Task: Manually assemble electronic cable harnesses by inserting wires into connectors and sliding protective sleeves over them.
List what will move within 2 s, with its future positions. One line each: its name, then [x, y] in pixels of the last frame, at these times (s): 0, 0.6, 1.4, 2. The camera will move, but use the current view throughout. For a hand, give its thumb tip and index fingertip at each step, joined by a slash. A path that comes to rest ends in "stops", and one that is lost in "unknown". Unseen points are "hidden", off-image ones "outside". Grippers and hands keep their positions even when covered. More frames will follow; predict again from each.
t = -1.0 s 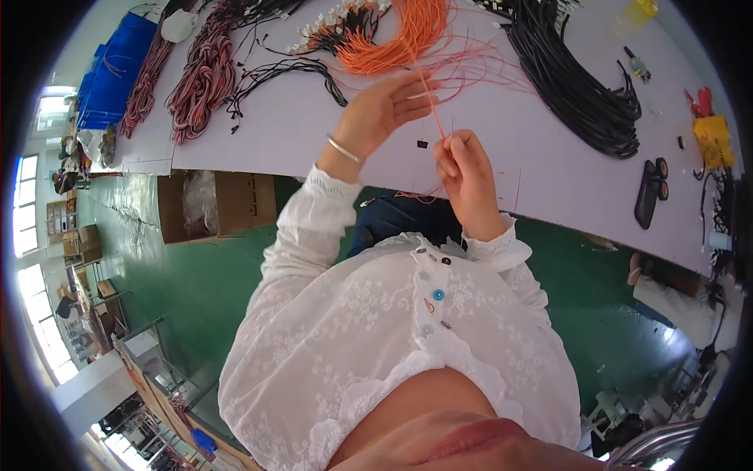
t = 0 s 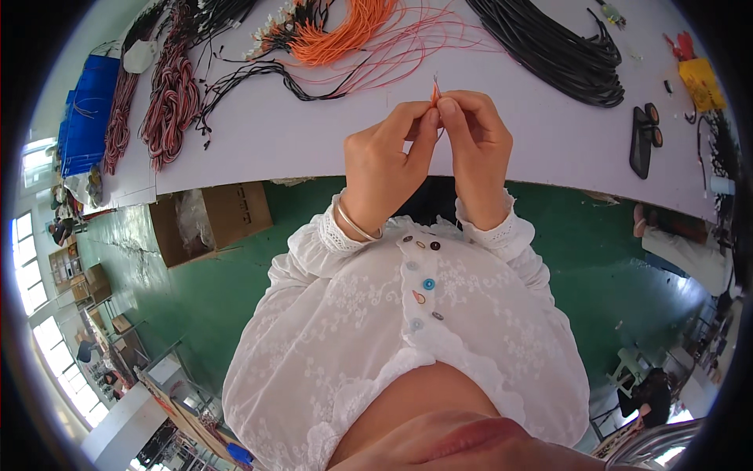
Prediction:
thin orange and red wires: [438, 118] [442, 138] [466, 144] [578, 183]
left hand: [431, 117]/[430, 107] [442, 118]/[439, 91] [457, 123]/[459, 113] [578, 148]/[579, 149]
right hand: [443, 106]/[441, 100] [454, 114]/[441, 109] [475, 135]/[465, 130] [576, 169]/[587, 161]

